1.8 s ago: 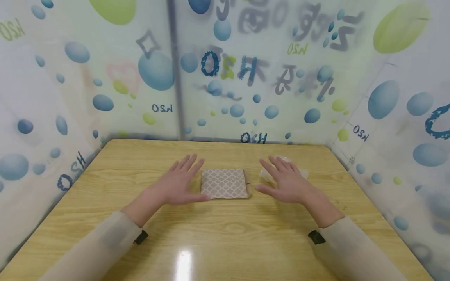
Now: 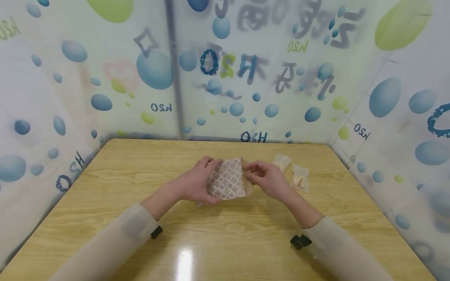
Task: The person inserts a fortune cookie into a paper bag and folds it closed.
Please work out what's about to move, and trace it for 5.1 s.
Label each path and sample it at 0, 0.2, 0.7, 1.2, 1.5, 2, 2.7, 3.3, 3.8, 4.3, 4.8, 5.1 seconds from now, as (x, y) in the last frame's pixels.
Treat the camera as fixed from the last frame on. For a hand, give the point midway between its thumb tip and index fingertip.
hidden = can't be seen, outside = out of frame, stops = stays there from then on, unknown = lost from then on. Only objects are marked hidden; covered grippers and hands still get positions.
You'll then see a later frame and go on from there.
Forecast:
patterned paper bag: (226, 180) (227, 177) (228, 176) (228, 174) (229, 171) (229, 175) (228, 176) (229, 175) (226, 173) stops
right hand: (241, 173) (241, 170) (239, 169) (240, 169) (231, 174) (232, 171) (239, 162) (240, 174) (271, 168) (298, 174) (294, 176) (293, 178)

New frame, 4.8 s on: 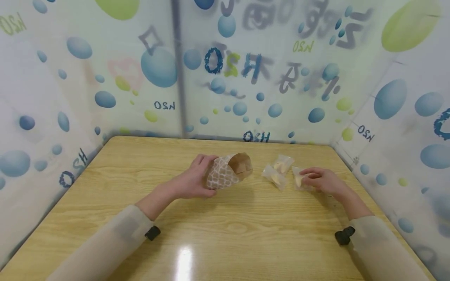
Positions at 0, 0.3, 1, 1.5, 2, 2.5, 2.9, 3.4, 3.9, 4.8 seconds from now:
wrapped fortune cookie: (300, 179) (300, 179) (303, 175) (282, 170) (263, 174) (252, 171) (248, 172) (246, 174) stops
right hand: (297, 177) (296, 179) (297, 172) (278, 166) (260, 168) (250, 165) (246, 168) (245, 170) (251, 168) (242, 172)

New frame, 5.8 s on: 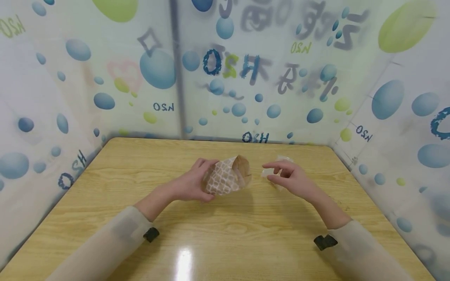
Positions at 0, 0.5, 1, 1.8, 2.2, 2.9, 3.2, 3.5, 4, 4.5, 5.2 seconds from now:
wrapped fortune cookie: (270, 175) (273, 177) (272, 182) (270, 191) (272, 180) (261, 176) (254, 175) (248, 175) (247, 175) (243, 171) (242, 174)
right hand: (262, 172) (275, 174) (268, 182) (263, 188) (268, 180) (260, 170) (253, 170) (248, 168) (241, 169) (250, 167) (243, 170)

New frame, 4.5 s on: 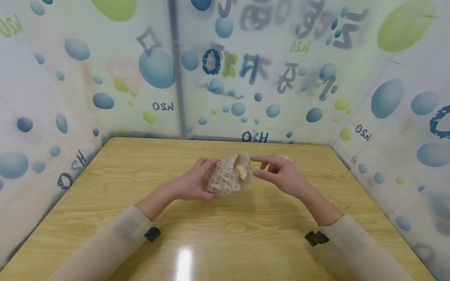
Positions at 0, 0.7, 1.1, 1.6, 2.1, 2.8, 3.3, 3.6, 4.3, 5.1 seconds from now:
wrapped fortune cookie: (285, 158) (285, 158) (285, 158) (285, 158) (285, 158) (280, 165) (280, 166) (279, 171) (275, 178) (261, 171)
right hand: (249, 166) (242, 170) (239, 172) (239, 174) (258, 171) (278, 161) (276, 164) (274, 169) (269, 173) (261, 166)

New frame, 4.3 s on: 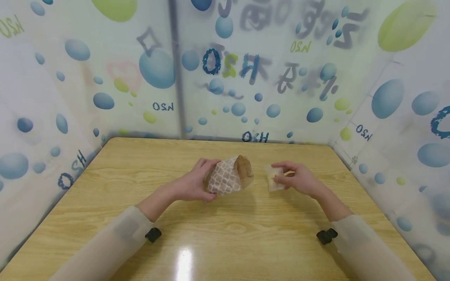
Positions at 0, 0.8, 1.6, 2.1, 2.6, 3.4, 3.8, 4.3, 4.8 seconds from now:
wrapped fortune cookie: (276, 178) (262, 171) (249, 172) (248, 175) (248, 176) (244, 174) (241, 176) hidden hidden
right hand: (269, 173) (261, 167) (246, 167) (242, 169) (242, 167) (246, 169) (242, 171) (237, 173) (238, 171)

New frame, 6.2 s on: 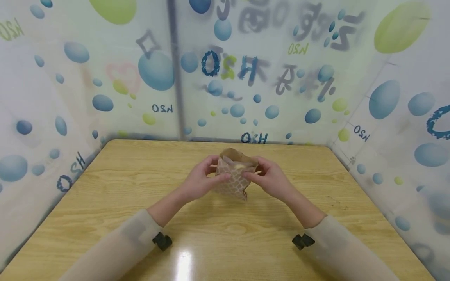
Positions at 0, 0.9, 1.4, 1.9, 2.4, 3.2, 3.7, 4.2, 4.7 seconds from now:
patterned paper bag: (233, 175) (231, 178) (231, 179) (231, 180) (230, 183) (231, 185) (232, 186) (233, 188) (234, 195)

